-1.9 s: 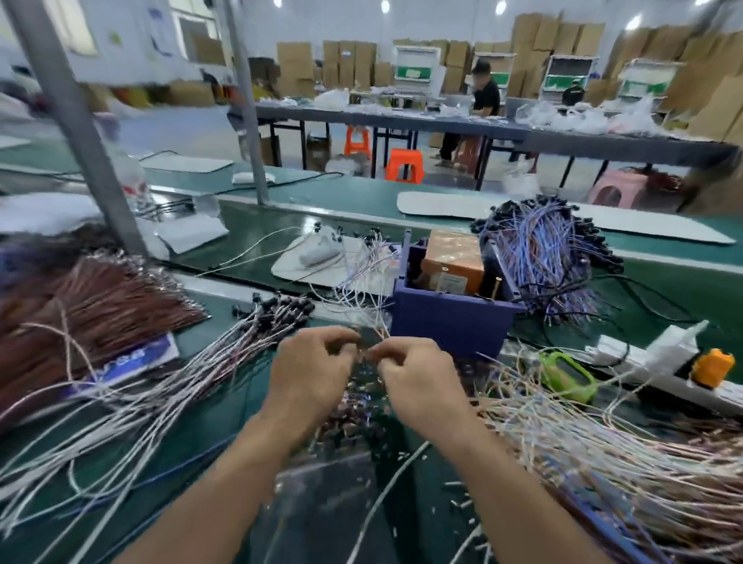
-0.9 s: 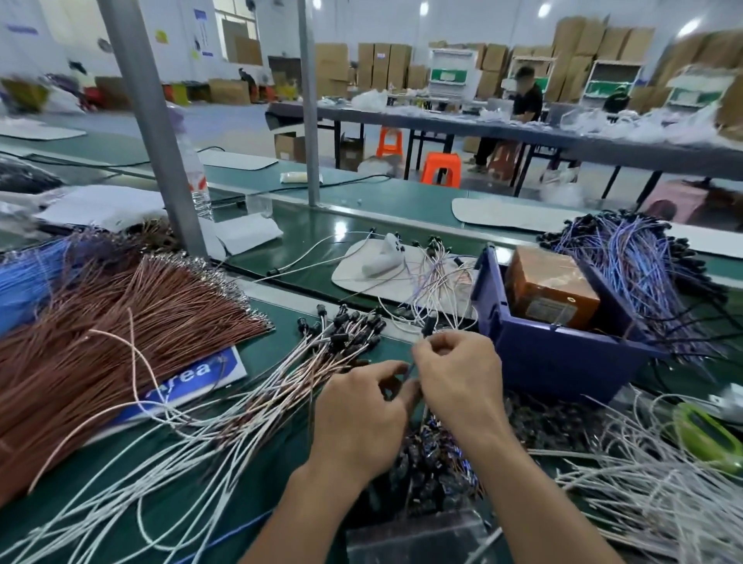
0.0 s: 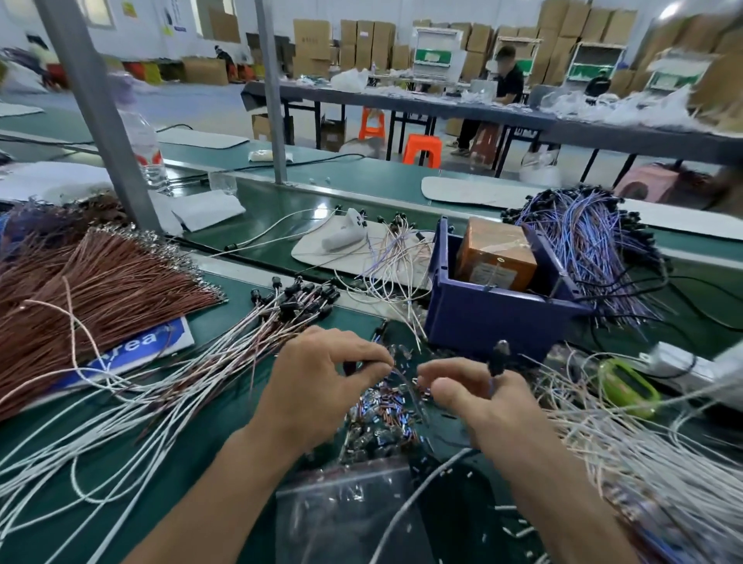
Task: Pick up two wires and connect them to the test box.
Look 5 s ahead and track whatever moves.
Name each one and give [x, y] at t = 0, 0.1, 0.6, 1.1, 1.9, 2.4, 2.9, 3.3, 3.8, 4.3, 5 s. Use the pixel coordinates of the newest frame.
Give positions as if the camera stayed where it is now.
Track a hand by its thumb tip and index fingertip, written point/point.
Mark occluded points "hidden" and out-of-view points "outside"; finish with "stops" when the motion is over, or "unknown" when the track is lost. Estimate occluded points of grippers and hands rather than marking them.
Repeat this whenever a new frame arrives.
blue and brown wire pair with black lamp socket: [406, 379] [411, 388] [430, 380] [427, 391] [416, 469] [412, 464] [459, 432] [495, 430] [498, 433] [496, 428] [487, 428]
left hand: [395, 370]/[396, 360] [411, 383]/[412, 362] [357, 342]/[354, 328] [338, 338]/[348, 322] [401, 368]/[407, 372] [415, 380]/[420, 380] [443, 324]/[451, 330] [472, 321]/[486, 324] [480, 325]/[489, 332] [469, 318]/[481, 318] [464, 322]/[474, 328]
right hand: [427, 383]/[416, 372] [407, 397]/[393, 394] [435, 391]/[424, 403] [425, 402]/[419, 418] [391, 408]/[395, 425] [395, 400]/[402, 396] [520, 346]/[514, 352] [540, 346]/[539, 360] [542, 348]/[543, 359] [541, 348]/[542, 364] [538, 348]/[531, 359]

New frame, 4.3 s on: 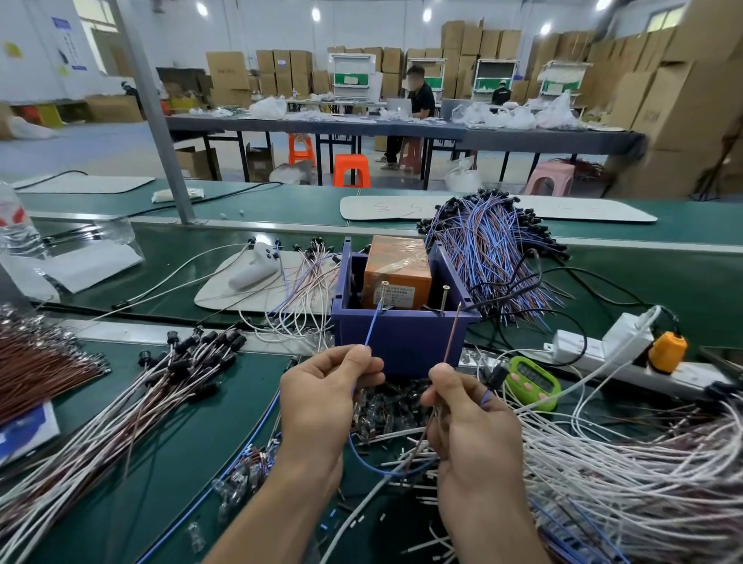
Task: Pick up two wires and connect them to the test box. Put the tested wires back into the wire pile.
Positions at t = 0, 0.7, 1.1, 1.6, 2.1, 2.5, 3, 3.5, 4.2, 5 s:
blue and brown wire pair with black lamp socket: [383, 471] [379, 470] [376, 488] [446, 499] outside outside hidden hidden hidden hidden
blue and brown wire pair with black lamp socket: [223, 471] [223, 471] [223, 471] [223, 471] [223, 471] [223, 471] [223, 471] [223, 471] [260, 430] [330, 448]
left hand: [366, 347]/[374, 347] [364, 351]/[370, 357] [391, 368]/[397, 369] [358, 344]/[367, 361] [639, 563]/outside outside [541, 499]/[554, 543] [268, 416]/[254, 418] [264, 420]/[251, 434] [293, 449]/[302, 434]
right hand: [436, 366]/[434, 385] [435, 366]/[426, 380] [399, 383]/[394, 400] [546, 391]/[504, 411] outside outside [561, 502]/[587, 554] [303, 431]/[315, 457] [290, 459]/[297, 477] [404, 400]/[381, 369]

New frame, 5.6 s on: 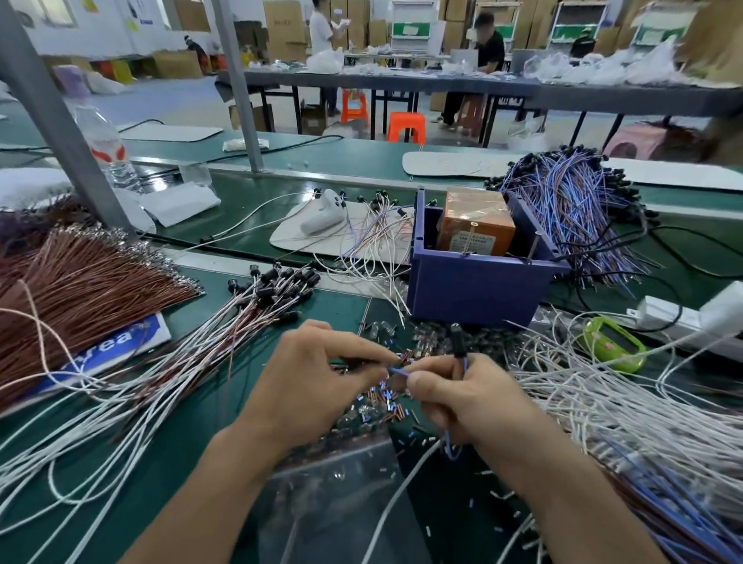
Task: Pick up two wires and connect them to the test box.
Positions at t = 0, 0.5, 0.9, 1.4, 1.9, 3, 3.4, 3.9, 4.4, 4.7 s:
blue and brown wire pair with black lamp socket: [402, 373] [419, 413] [468, 432] [469, 439] [486, 452] [531, 423] [505, 399] [473, 389] [476, 371] [485, 373]
left hand: [392, 374]/[401, 357] [351, 368]/[359, 347] [361, 357]/[363, 338] [375, 346]/[373, 344] [388, 344]/[390, 327] [479, 319]/[483, 318] [494, 301]/[487, 313] [496, 317]/[495, 313] [446, 284]/[455, 284] [452, 289]/[458, 290]
right hand: [407, 382]/[397, 392] [405, 423]/[390, 409] [406, 377]/[404, 395] [401, 378]/[401, 393] [414, 368]/[411, 383] [476, 323]/[471, 349] [476, 328]/[474, 346] [470, 334]/[473, 351] [504, 318]/[494, 328] [522, 312]/[520, 322]

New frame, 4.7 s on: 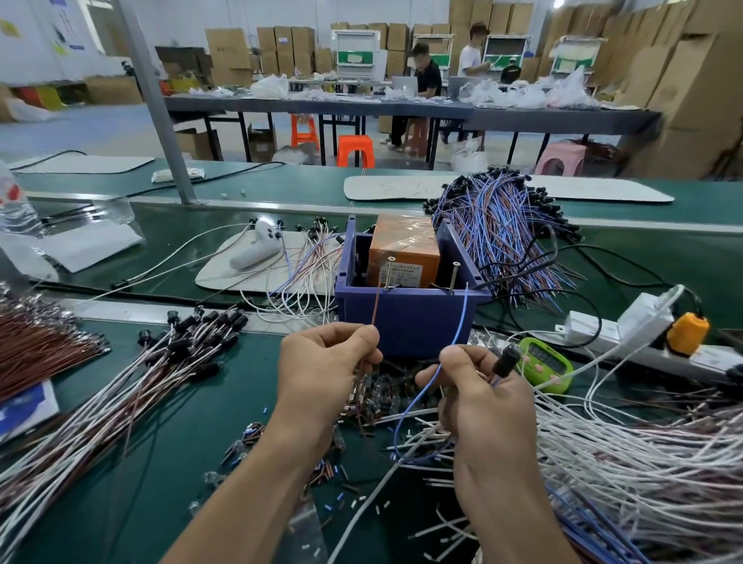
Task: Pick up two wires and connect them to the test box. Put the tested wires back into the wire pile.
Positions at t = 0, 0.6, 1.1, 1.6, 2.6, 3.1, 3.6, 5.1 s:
blue and brown wire pair with black lamp socket: [397, 430] [400, 433] [407, 430] [412, 437] [562, 557] outside outside hidden
bundle of white and brown wires with black sockets: [104, 407] [104, 407] [104, 407] [104, 407] [104, 407] [104, 407] [104, 407] [112, 502]
left hand: [377, 327]/[381, 329] [377, 329]/[382, 328] [378, 328]/[383, 326] [377, 328]/[382, 327] [429, 403]/[424, 440] outside/[685, 529] outside [200, 420]/[206, 409]
right hand: [447, 346]/[444, 358] [447, 347]/[443, 361] [458, 344]/[457, 354] [450, 348]/[446, 356] outside/[708, 488] outside outside [208, 403]/[190, 386]

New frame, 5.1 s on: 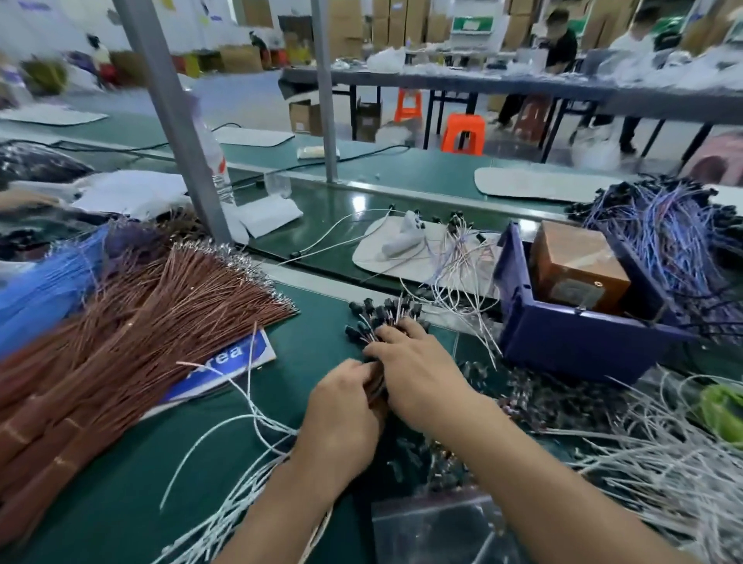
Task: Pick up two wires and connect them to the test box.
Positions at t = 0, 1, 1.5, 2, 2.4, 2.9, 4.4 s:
bundle of white and brown wires with black sockets: [308, 436] [299, 429] [295, 433] [324, 418] stops
white and brown wire pair with black lamp socket: hidden [410, 352] [434, 346] [578, 430] [564, 450] [547, 444] [533, 403]
left hand: [383, 390]/[387, 382] [398, 355]/[405, 340] [437, 371]/[444, 339] [538, 424]/[551, 428] [532, 438]/[541, 428] [543, 439]/[543, 437] [412, 349]/[425, 334]
right hand: [384, 376]/[364, 357] [451, 336]/[434, 336] [510, 344]/[491, 338] outside/[704, 411] [719, 394]/[693, 431] [566, 459]/[565, 467] [644, 434]/[642, 437]

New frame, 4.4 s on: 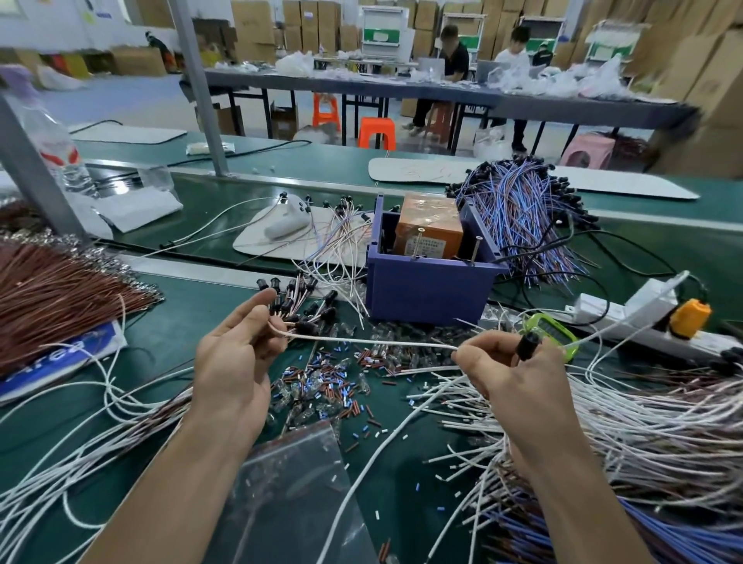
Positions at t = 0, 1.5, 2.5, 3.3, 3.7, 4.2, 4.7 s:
white and brown wire pair with black lamp socket: [371, 342] [377, 379] [386, 419] [431, 369] [442, 370] stops
left hand: [265, 311]/[277, 296] [325, 325]/[334, 326] [344, 333]/[365, 342] [390, 273]/[394, 311] [405, 280]/[406, 321] [410, 283]/[410, 325] [404, 281]/[405, 322]
right hand: [454, 349]/[453, 352] [427, 359]/[420, 365] [437, 347]/[422, 356] [473, 329]/[470, 335] [512, 327]/[503, 330] [502, 332]/[507, 332] [491, 300]/[495, 301]

